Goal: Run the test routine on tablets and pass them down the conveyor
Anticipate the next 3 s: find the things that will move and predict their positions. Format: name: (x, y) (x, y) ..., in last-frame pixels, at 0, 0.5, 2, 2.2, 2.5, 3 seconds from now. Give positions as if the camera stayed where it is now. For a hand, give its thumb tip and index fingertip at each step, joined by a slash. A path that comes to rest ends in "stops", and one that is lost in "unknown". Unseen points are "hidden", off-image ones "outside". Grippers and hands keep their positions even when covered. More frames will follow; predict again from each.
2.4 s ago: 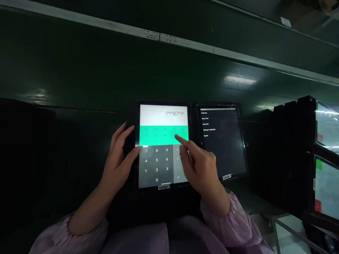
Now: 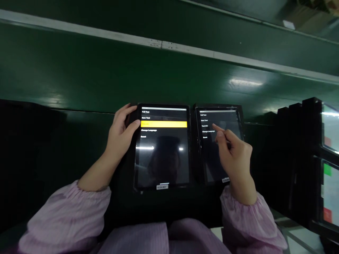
left hand: (138, 120)/(137, 108) (135, 121)/(135, 111) (151, 136)/(137, 116) (137, 123)/(134, 110) (146, 115)/(140, 100) (143, 114)/(142, 101)

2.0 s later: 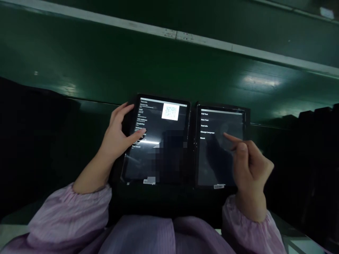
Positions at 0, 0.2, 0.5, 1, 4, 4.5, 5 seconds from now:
black tray holding two tablets: hidden hidden hidden hidden hidden (97, 171) (189, 158)
left hand: (144, 127)/(133, 105) (129, 111)/(130, 99) (140, 103)/(138, 89) (139, 103)/(139, 90) unknown
right hand: (238, 141)/(226, 151) (232, 133)/(221, 139) (236, 129)/(225, 136) (235, 137)/(228, 152) unknown

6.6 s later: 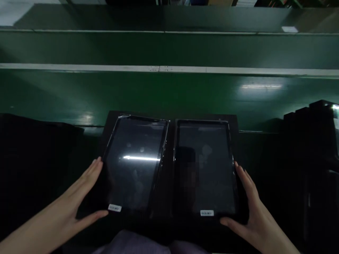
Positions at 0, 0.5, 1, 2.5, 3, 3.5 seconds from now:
black tray holding two tablets: (171, 168) (168, 167) (159, 169) stops
right hand: (217, 208)/(240, 166) (211, 209)/(233, 169) (211, 217)/(228, 177) (206, 215)/(213, 235) (207, 227)/(208, 241) (174, 230)/(184, 247)

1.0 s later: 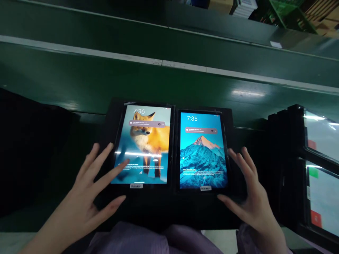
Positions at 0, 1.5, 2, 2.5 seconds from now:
left hand: (121, 185)/(126, 160) (131, 168)/(113, 131) unknown
right hand: (216, 188)/(232, 154) (214, 184)/(217, 200) (216, 190)/(215, 204) (190, 194)/(195, 210)

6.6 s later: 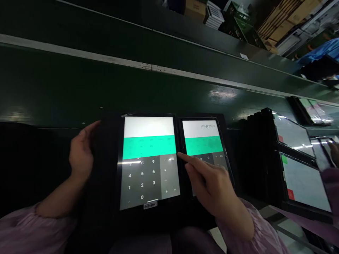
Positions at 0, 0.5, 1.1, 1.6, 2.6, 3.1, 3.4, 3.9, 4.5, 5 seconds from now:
left hand: (88, 122)/(105, 120) (114, 152)/(115, 135) (122, 157)/(117, 131) (123, 158)/(115, 130) (117, 154)/(116, 132) (121, 128)/(120, 117) (125, 126)/(120, 115) (121, 125)/(122, 115) (127, 130)/(119, 115) (126, 127)/(121, 113)
right hand: (191, 162)/(178, 153) (171, 151)/(164, 144) (148, 171)/(139, 164) (174, 151)/(165, 142) (200, 142)/(191, 143) (213, 145)/(204, 153) (226, 153)/(221, 167) (206, 160)/(195, 164) (219, 153)/(212, 165) (209, 144)/(199, 141)

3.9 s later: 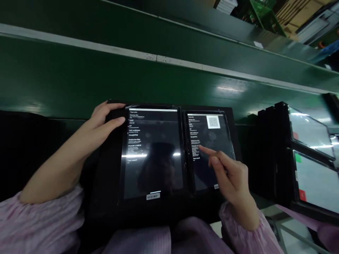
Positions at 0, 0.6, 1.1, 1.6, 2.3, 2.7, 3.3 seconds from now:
left hand: (122, 115)/(124, 106) (129, 121)/(121, 105) (127, 118)/(122, 104) (124, 119)/(123, 104) (128, 120)/(123, 103) (126, 115)/(124, 102) (125, 113)/(125, 101)
right hand: (210, 154)/(198, 157) (224, 148)/(217, 159) (214, 138)/(203, 134) (210, 135)/(200, 134) (210, 136)/(200, 133) (211, 135)/(202, 133) (216, 130)/(209, 140)

